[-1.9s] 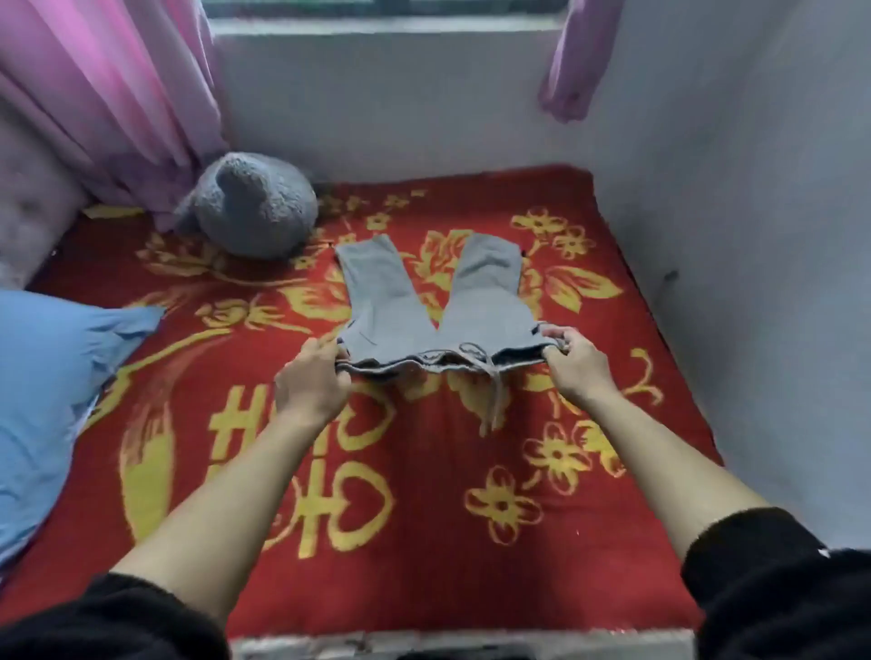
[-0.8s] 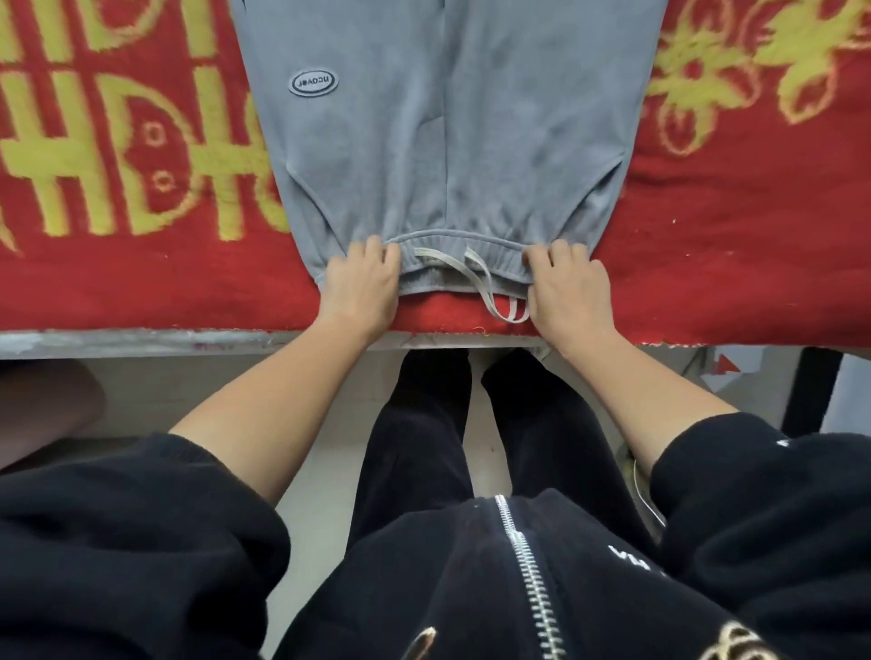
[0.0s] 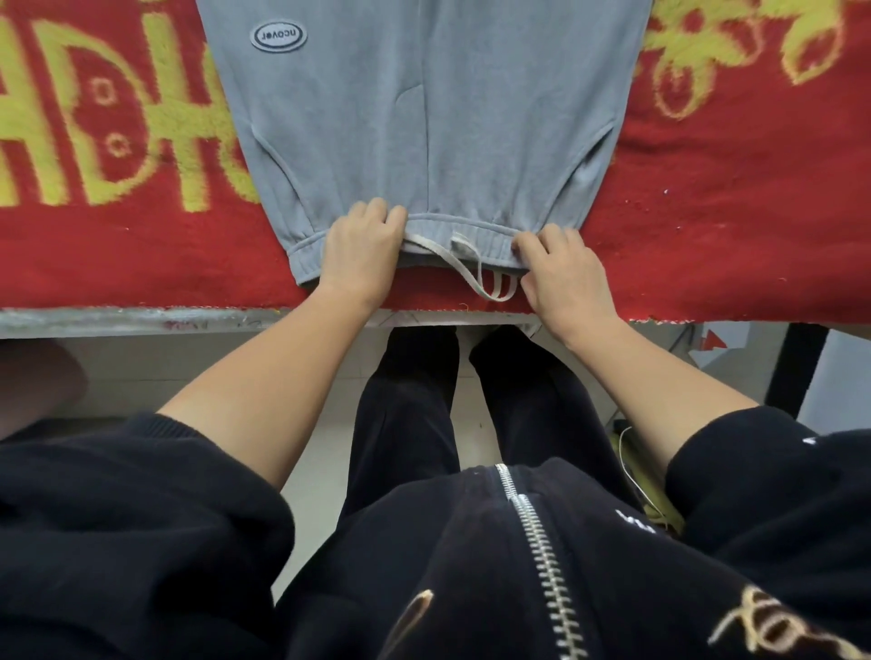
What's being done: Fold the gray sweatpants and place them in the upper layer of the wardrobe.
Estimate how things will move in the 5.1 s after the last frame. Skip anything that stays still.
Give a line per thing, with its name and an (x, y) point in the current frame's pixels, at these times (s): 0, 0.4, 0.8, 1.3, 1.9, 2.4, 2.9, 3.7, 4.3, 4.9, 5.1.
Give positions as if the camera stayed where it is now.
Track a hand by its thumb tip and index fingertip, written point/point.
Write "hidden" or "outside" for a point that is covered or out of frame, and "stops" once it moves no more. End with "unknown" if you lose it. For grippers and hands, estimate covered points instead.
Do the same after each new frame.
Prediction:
gray sweatpants: (429, 109) (429, 89) (427, 100) outside outside (318, 6) (370, 144) (353, 17) (342, 3) outside outside
left hand: (366, 246)/(380, 242) (424, 218)/(422, 213) (581, 235)/(546, 223) (368, 201)/(366, 213) (287, 227)/(278, 231) (274, 219)/(268, 230) (336, 348)/(333, 350) (285, 107)/(259, 84) outside (199, 25)/(205, 40) outside
right hand: (542, 271)/(529, 248) (557, 196)/(541, 199) (631, 23)/(625, 37) outside (228, 43)/(220, 30) (385, 200)/(409, 215) (438, 328)/(456, 325) (435, 67)/(446, 36) outside outside outside

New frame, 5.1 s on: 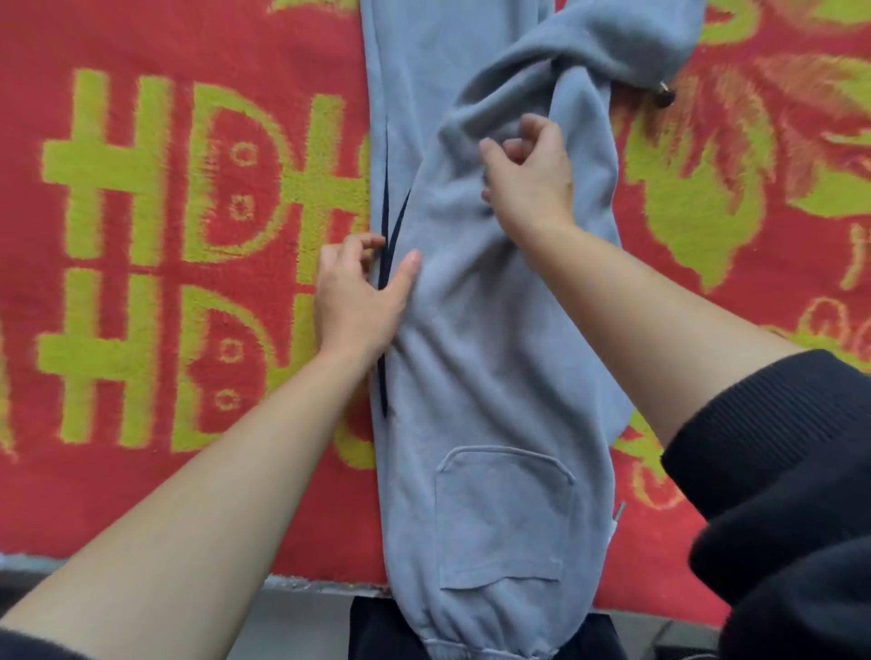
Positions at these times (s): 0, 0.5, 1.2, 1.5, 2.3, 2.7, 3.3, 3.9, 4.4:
gray sweatpants: (490, 299) (494, 241) (491, 166) (479, 180) (490, 301) (490, 337) outside (516, 522) (499, 460)
left hand: (414, 253)/(385, 242) (396, 174)/(373, 172) (403, 174)/(358, 122) (400, 166)/(358, 118) (427, 464)/(385, 457) (445, 595)/(421, 580) outside (419, 644)/(403, 588) (437, 623)/(472, 573)
right hand: (475, 139)/(515, 130) outside outside outside (578, 496)/(637, 487) (519, 595)/(545, 594) outside (623, 612)/(616, 547) (528, 654)/(534, 579)

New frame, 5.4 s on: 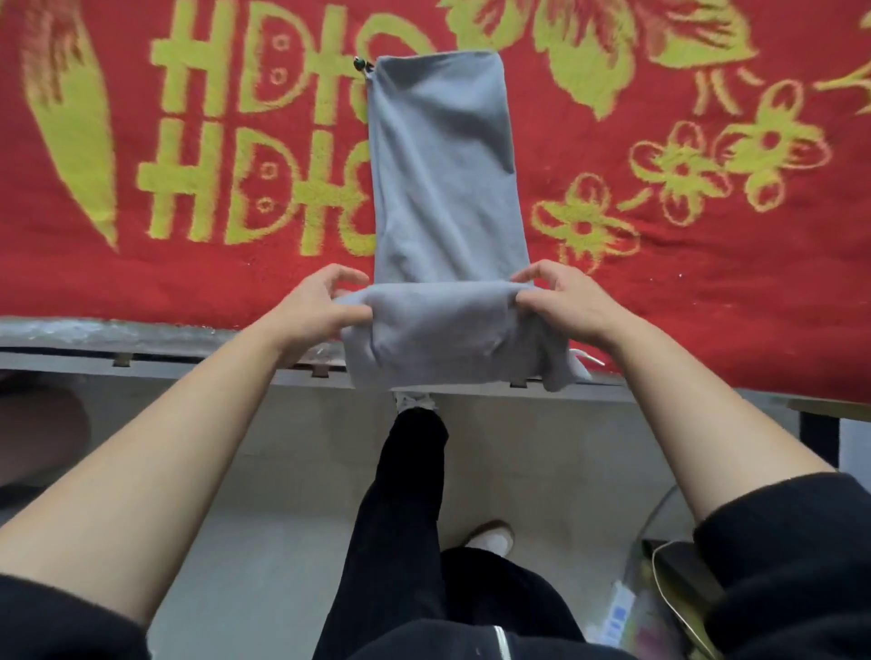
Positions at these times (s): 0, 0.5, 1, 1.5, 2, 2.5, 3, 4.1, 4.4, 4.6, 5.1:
gray sweatpants: (449, 259) (441, 218) (441, 211) (449, 229) (444, 201) (441, 196) (446, 213) hidden hidden hidden hidden
left hand: (371, 320)/(371, 287) (385, 213)/(368, 217) (385, 207)/(360, 192) (412, 358)/(418, 278) (386, 251)/(411, 261) (409, 167)/(390, 135) (415, 200)/(399, 154) unknown
right hand: (517, 298)/(509, 283) (511, 208)/(534, 206) (496, 206)/(522, 181) (493, 336)/(461, 283) (498, 238)/(479, 250) (474, 154)/(466, 115) (477, 181)/(463, 131) unknown

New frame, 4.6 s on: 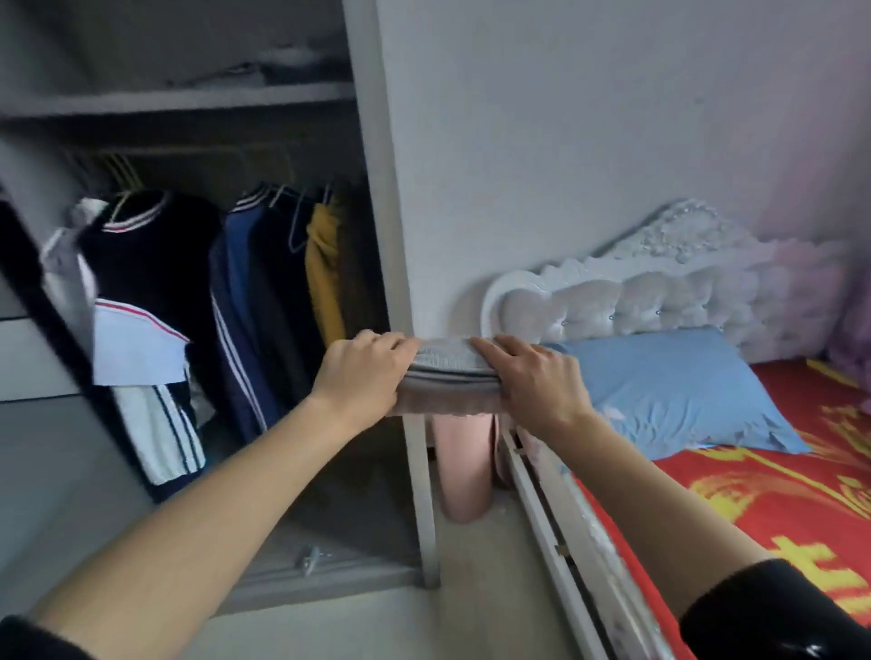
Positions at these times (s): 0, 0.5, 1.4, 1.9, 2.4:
gray sweatpants: (446, 376) (179, 216) outside (183, 33) (189, 52)
left hand: (395, 380)/(414, 338) (74, 238)/(101, 202) outside (149, 33)/(146, 9) (159, 61)/(160, 44)
right hand: (504, 401)/(482, 353) (240, 210)/(201, 164) outside (218, 23)/outside (221, 47)/(213, 20)

